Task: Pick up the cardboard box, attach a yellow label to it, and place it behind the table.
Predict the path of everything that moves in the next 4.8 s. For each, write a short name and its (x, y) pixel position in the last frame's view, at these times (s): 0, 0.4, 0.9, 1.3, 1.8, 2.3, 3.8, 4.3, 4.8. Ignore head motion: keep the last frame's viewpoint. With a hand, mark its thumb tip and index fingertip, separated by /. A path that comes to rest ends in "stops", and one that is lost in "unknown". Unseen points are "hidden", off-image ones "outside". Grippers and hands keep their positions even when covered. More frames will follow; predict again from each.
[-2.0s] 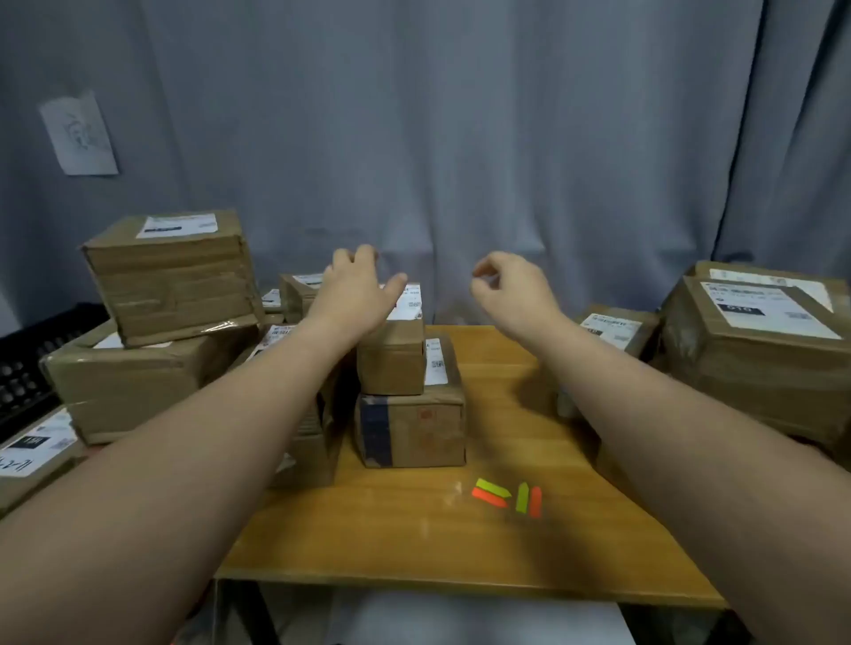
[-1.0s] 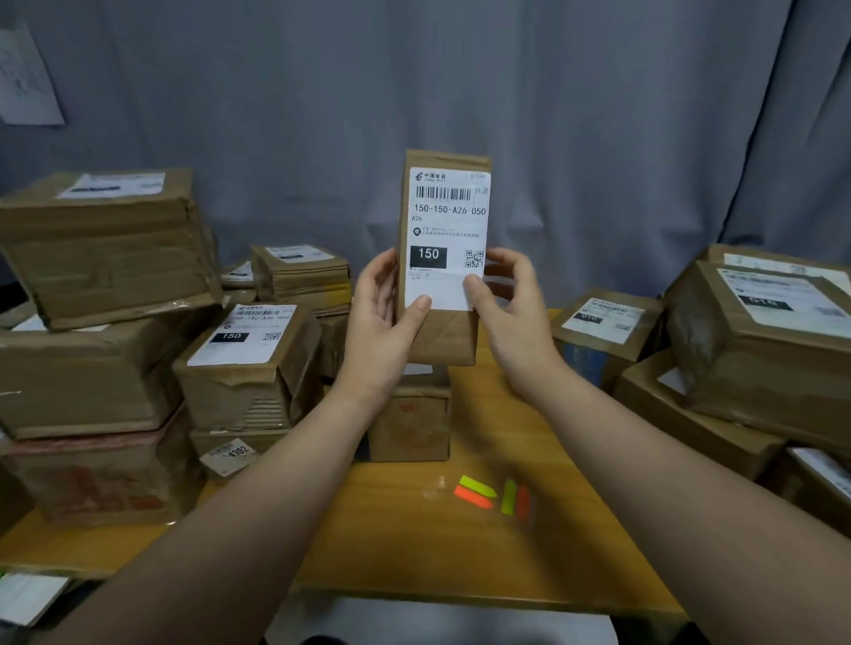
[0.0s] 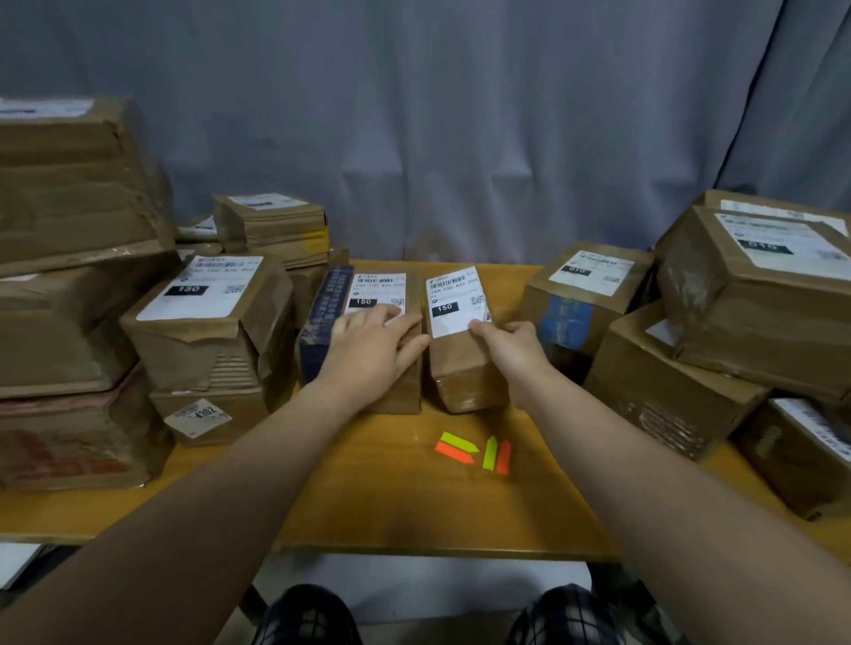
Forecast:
narrow cardboard box: (463, 338) (456, 348) (458, 361) stops
yellow and orange label pad: (457, 448) (457, 448) (460, 446) (449, 435) (463, 377) (454, 332) (443, 335) (443, 320) (438, 347)
yellow and orange label pad: (497, 456) (497, 456) (513, 468) (525, 477) (536, 470) stops
left hand: (426, 331)/(419, 307) (431, 339)/(428, 315) (461, 449)/(458, 418) (455, 443)/(450, 431) (456, 370)/(467, 369) (446, 322)/(463, 310) (438, 308)/(441, 311) (435, 297)/(438, 302) (435, 334)/(438, 332)
right hand: (474, 320)/(501, 324) (482, 322)/(484, 342) (470, 445)/(492, 413) (506, 448)/(505, 429) (474, 355)/(469, 363) (457, 322)/(458, 301) (447, 332)/(447, 302) (441, 326)/(437, 309) (438, 343)/(442, 341)

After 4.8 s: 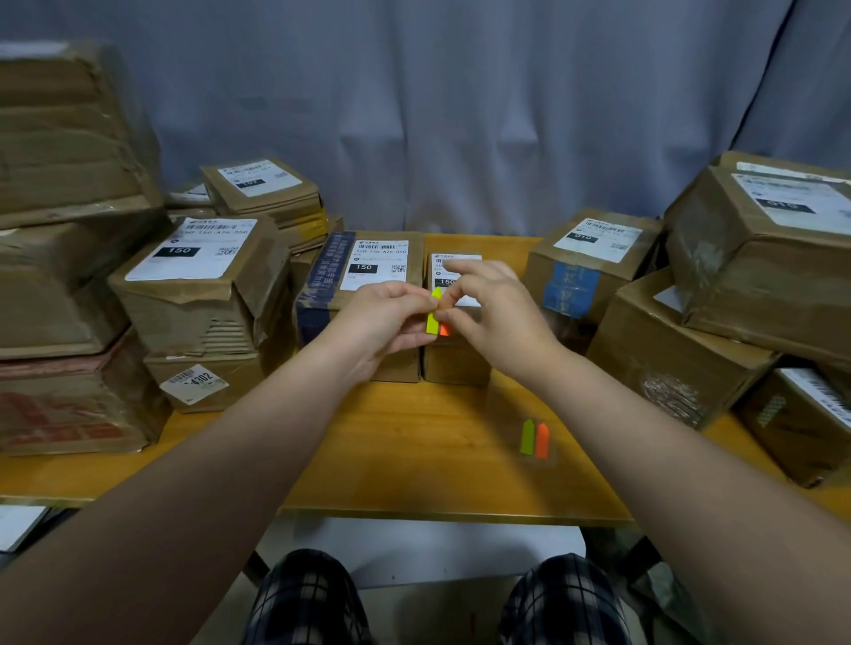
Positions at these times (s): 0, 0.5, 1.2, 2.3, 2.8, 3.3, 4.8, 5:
narrow cardboard box: (456, 326) (456, 326) (464, 319) (483, 240) (495, 226) (496, 212) (462, 184) (458, 235)
yellow and orange label pad: (439, 313) (443, 351) (454, 434) stops
yellow arrow label: hidden (469, 297) (486, 296) (496, 240) (495, 205) (488, 201) (456, 153) (453, 208)
left hand: (435, 301)/(438, 299) (443, 333)/(444, 331) (464, 292)/(457, 293) (459, 277)/(441, 217) (466, 237)/(447, 173) (461, 205)/(449, 158) (419, 161)/(412, 169) (418, 189)/(412, 192)
right hand: (438, 310)/(443, 309) (481, 294)/(482, 300) (501, 290)/(500, 300) (504, 234)/(504, 244) (510, 205)/(514, 216) (494, 194)/(493, 214) (466, 171)/(491, 170) (463, 216)/(473, 218)

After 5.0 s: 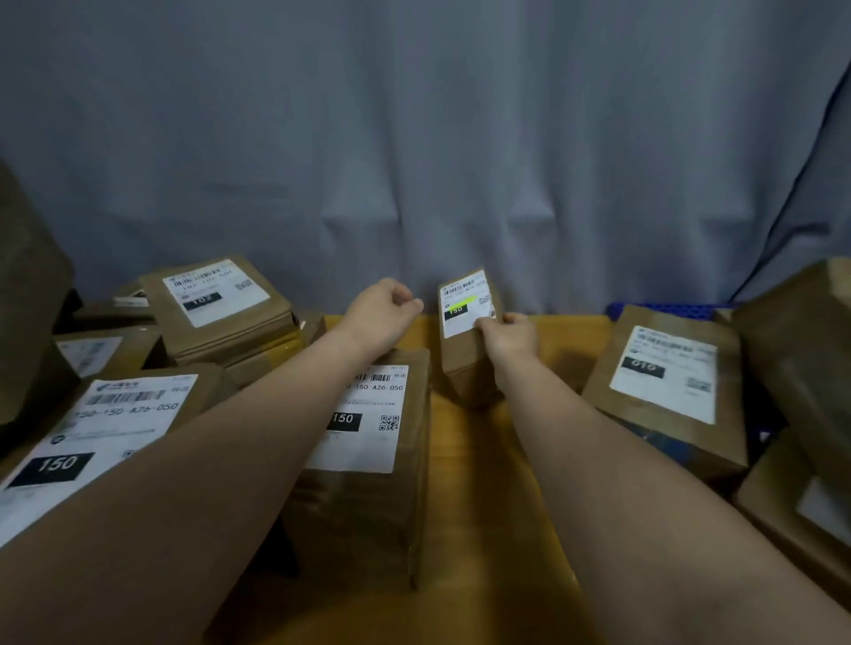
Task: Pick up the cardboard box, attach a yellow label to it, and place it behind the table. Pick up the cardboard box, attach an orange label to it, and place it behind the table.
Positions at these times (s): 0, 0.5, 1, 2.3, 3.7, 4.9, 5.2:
narrow cardboard box: (469, 335) (469, 335) (481, 350) stops
cardboard box with dark blue tape: (352, 459) (352, 459) (352, 459) (451, 409) (445, 498) stops
yellow and orange label pad: outside outside outside outside outside (472, 605) (468, 514)
left hand: (419, 297)/(412, 296) (418, 307)/(409, 301) (379, 368)/(353, 343) (378, 412)/(346, 358) (478, 599)/(463, 557) (479, 612)/(498, 633) (468, 519)/(483, 503)
right hand: (475, 316)/(487, 315) (480, 300)/(501, 294) (456, 340)/(462, 332) (521, 412)/(551, 367) (537, 524)/(540, 536) (490, 560)/(517, 574) (485, 504)/(479, 452)

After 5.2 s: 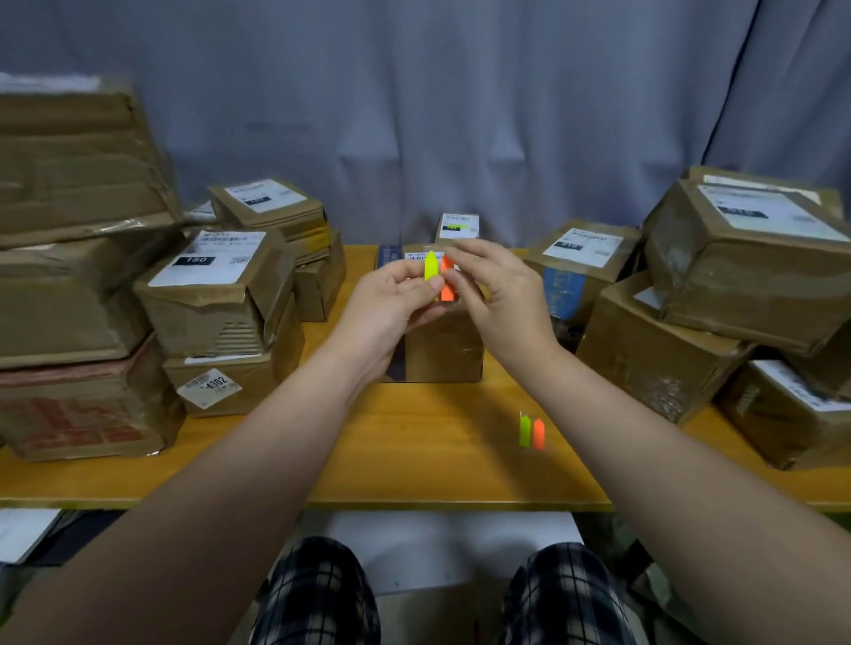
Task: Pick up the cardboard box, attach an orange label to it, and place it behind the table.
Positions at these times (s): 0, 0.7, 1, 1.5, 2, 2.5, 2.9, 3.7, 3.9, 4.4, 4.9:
cardboard box with dark blue tape: (431, 314) (431, 314) (431, 314) (431, 314) (431, 314) (431, 314) (432, 312) (425, 275) (426, 275) (424, 274) (406, 222)
yellow and orange label pad: (439, 277) (437, 272) (432, 287) (419, 303) (430, 422) stops
orange arrow label: hidden hidden (442, 277) (448, 279) (449, 331) (457, 283) (448, 262) (434, 263) (436, 264) (435, 267) (423, 217)
left hand: (439, 277)/(447, 267) (434, 257)/(451, 266) (436, 272)/(442, 284) (421, 291)/(425, 295) (437, 417)/(427, 406) (414, 274)/(411, 275) (422, 272)/(394, 273) (409, 264)/(364, 247) (409, 267)/(365, 247) (406, 274)/(364, 252) (406, 265)/(338, 219)
right hand: (449, 273)/(447, 251) (444, 266)/(440, 249) (436, 291)/(444, 280) (451, 277)/(455, 280) (455, 324)/(459, 332) (464, 274)/(467, 283) (457, 259)/(453, 264) (428, 252)/(432, 263) (433, 255)/(441, 263) (449, 248)/(477, 246) (437, 254)/(444, 226)

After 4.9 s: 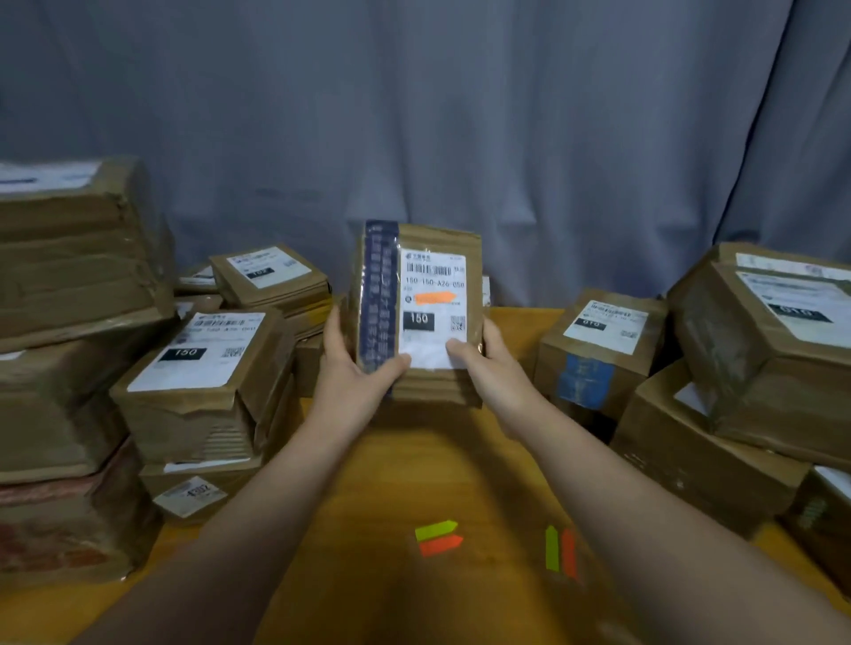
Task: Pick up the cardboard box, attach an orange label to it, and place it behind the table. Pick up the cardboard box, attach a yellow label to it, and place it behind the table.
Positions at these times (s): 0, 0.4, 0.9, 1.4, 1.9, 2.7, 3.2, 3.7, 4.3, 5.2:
narrow cardboard box: (485, 293) (485, 293) (487, 300) (483, 302) (488, 311) stops
cardboard box with dark blue tape: (416, 313) (400, 256) (426, 312) (421, 296) (413, 320) stops
small worn cardboard box: (206, 383) (206, 383) (206, 383) (206, 383) (206, 383) (231, 383) (381, 353) (438, 357) (439, 408) (437, 428)
yellow and orange label pad: (439, 537) (439, 537) (439, 537) (439, 537) (439, 537) (439, 537) (439, 537) (439, 537) (439, 537) (431, 459)
orange arrow label: (433, 298) (416, 245) (427, 285) (428, 272) stops
left hand: (415, 355)/(342, 301) (394, 273)/(355, 245) (412, 294)/(385, 289) (430, 316)/(426, 286) (412, 296)/(401, 263) (225, 399)/(217, 366) (352, 388)/(326, 348) (413, 386)/(389, 344) (429, 427)/(407, 404) (443, 475)/(432, 458)
right hand: (450, 339)/(457, 307) (470, 294)/(458, 295) (478, 334)/(470, 320) (473, 312)/(464, 306) (440, 290)/(434, 270) (226, 363)/(270, 367) (395, 403)/(434, 334) (447, 382)/(484, 334) (448, 404)/(462, 386) (472, 417)/(481, 389)

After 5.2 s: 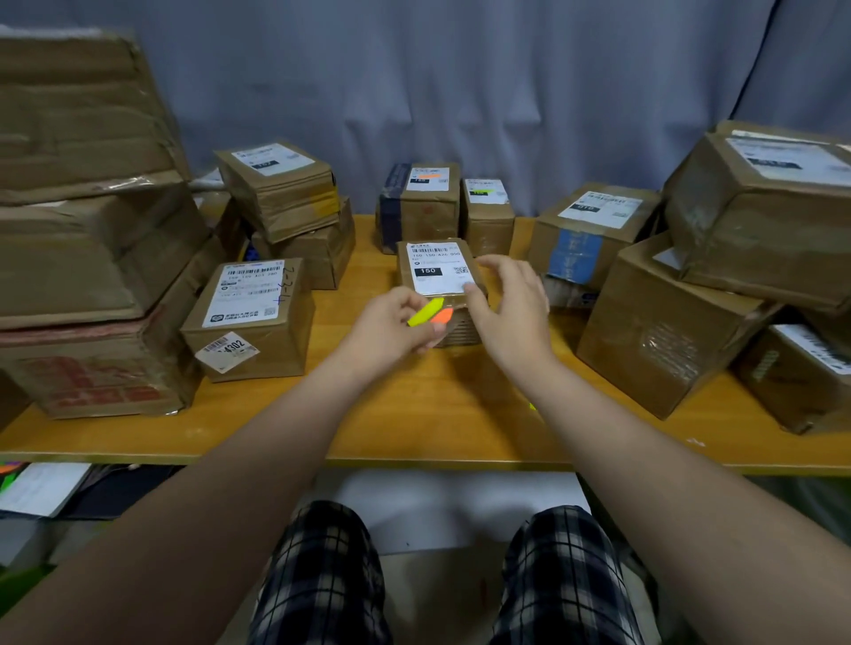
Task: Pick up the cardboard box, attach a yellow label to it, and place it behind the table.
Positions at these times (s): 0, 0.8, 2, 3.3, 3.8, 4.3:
yellow and orange label pad: (432, 314) (428, 244) (420, 269) (399, 249) (423, 350) (437, 324)
yellow arrow label: hidden hidden hidden (415, 267) (484, 273) (441, 304)
left hand: (442, 330)/(433, 315) (421, 248)/(434, 235) (416, 246)/(425, 255) (392, 238)/(399, 244) (424, 335)/(416, 341) (428, 306)/(435, 309)
right hand: (469, 281)/(477, 259) (430, 241)/(429, 220) (420, 262)/(413, 243) (429, 250)/(427, 255) (486, 267)/(480, 281) (444, 311)/(443, 312)

